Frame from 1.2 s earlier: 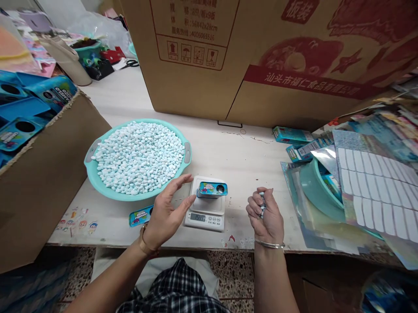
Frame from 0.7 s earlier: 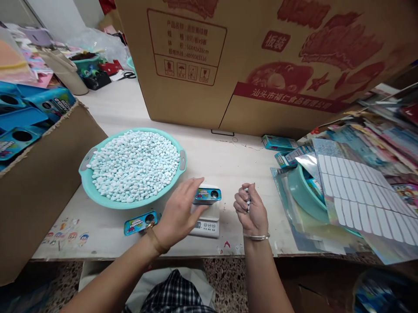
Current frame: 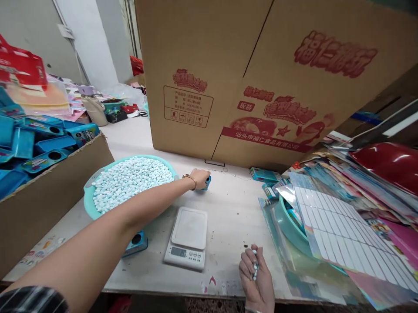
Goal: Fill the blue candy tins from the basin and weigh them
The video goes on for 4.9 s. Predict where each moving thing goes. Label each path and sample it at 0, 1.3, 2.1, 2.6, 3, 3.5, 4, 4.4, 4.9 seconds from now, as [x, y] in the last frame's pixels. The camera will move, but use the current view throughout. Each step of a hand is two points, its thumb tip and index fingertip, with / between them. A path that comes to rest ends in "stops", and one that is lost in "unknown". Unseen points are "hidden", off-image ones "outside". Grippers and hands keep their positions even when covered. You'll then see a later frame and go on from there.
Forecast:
blue candy tin: [135, 243] [195, 225] [193, 218] [195, 221] stops
handful of pale blue candies: [255, 265] [236, 250] [237, 241] [215, 214] [209, 211] [206, 210] [246, 233] [247, 239] [232, 227]
left hand: [205, 185]/[207, 181] [193, 231]/[201, 218] [156, 240]/[156, 212] [201, 231]/[202, 213] [200, 227]/[201, 217] [199, 227]/[201, 217] [167, 227]/[169, 207] [178, 222]/[184, 210] [187, 215]/[186, 220]
right hand: [259, 248]/[255, 250] [238, 233]/[237, 235] [239, 225]/[239, 227] [224, 198]/[219, 202] [217, 197]/[212, 200] [211, 198]/[207, 202] [250, 219]/[249, 222] [250, 226]/[249, 229] [236, 216]/[230, 220]

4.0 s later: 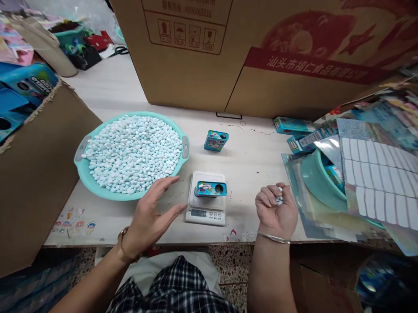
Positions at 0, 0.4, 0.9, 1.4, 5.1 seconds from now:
blue candy tin: [211, 190] [211, 190] [215, 188] [201, 157] [201, 157]
handful of pale blue candies: [279, 197] [278, 203] [263, 194] [257, 200] hidden
left hand: [183, 201]/[181, 178] [195, 194]/[201, 180] [205, 184]/[204, 188] [267, 192]/[269, 188] [17, 151]/[6, 137]
right hand: [286, 183]/[284, 186] [284, 189]/[281, 192] [271, 182]/[260, 186] [262, 183]/[260, 184] unknown

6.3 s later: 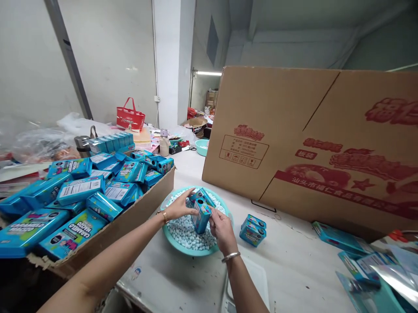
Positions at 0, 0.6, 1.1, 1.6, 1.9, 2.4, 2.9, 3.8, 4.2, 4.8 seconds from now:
blue candy tin: [206, 198] [207, 200] [210, 200] [195, 188] [171, 197] [191, 198] [194, 196] [189, 196] [188, 199] [196, 197]
blue candy tin: [202, 216] [203, 207] [206, 206] [198, 197] [170, 205] [189, 206] [190, 202] [186, 202] [184, 205] [193, 202]
left hand: [199, 213]/[196, 188] [212, 209]/[206, 196] [204, 196]/[203, 197] [201, 188]/[188, 184] [170, 211]/[170, 191] [190, 211]/[192, 195] [193, 208]/[191, 190] [190, 210]/[189, 191] [188, 213]/[189, 194] [197, 208]/[194, 189]
right hand: [212, 208]/[207, 213] [210, 202]/[206, 203] [212, 193]/[220, 199] [203, 188]/[204, 197] [195, 179]/[193, 184] [191, 190]/[193, 195] unknown

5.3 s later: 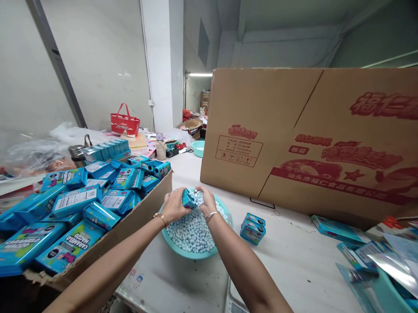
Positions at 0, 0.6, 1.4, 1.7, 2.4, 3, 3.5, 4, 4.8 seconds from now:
blue candy tin: [190, 197] [190, 198] [186, 195] [188, 195] [193, 195] [190, 194] [188, 197] [198, 249] [195, 206]
blue candy tin: [187, 202] [188, 204] [184, 204] [186, 204] [192, 203] [188, 202] [187, 207] [190, 269] [194, 215]
right hand: [199, 185]/[197, 188] [202, 178]/[195, 185] [199, 178]/[193, 185] [204, 207]/[207, 202] [196, 182]/[196, 185] [202, 176]/[190, 183] [200, 182]/[190, 185] [258, 235]/[255, 236] [197, 200]/[196, 201]

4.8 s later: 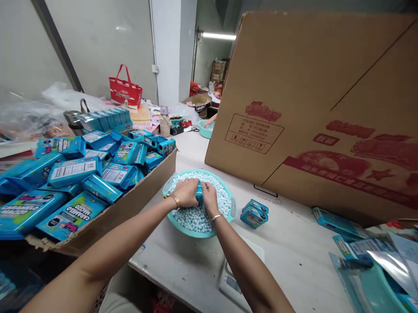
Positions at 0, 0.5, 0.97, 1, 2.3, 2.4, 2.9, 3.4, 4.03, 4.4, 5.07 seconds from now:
blue candy tin: [199, 188] [202, 175] [201, 176] [201, 176] [222, 205] [236, 226] [252, 247] [253, 252] [253, 252] [253, 252] [233, 199]
blue candy tin: [198, 197] [200, 183] [199, 183] [199, 183] [214, 217] [225, 239] [241, 256] [196, 255] [197, 251] stops
left hand: [194, 201]/[199, 186] [204, 190]/[199, 172] [202, 188]/[197, 172] [202, 188]/[197, 172] [224, 236]/[222, 197] [237, 260]/[237, 217] [257, 273]/[255, 235] [210, 267]/[213, 245] [204, 266]/[201, 238] [240, 285]/[243, 243] [235, 203]/[244, 195]
right hand: [203, 182]/[200, 183] [207, 165]/[206, 169] [208, 166]/[205, 169] [209, 166]/[206, 168] [255, 192]/[253, 195] [273, 208]/[272, 211] [303, 264]/[302, 267] [312, 280]/[314, 283] [310, 268]/[312, 271] [303, 267]/[306, 269] unknown

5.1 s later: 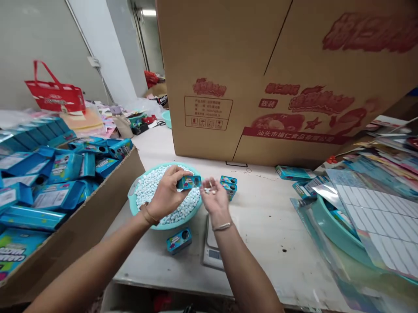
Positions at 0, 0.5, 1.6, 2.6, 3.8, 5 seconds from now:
blue candy tin: [189, 183] [158, 164] [227, 215] [229, 218] [229, 218] [236, 218]
handful of pale blue candies: hidden [180, 181] [270, 218] [266, 215] [284, 219] [273, 238]
left hand: [189, 186]/[195, 175] [175, 178]/[183, 178] [228, 221]/[228, 208] [208, 229]/[204, 208] [224, 218]/[220, 198] [227, 218]/[230, 215]

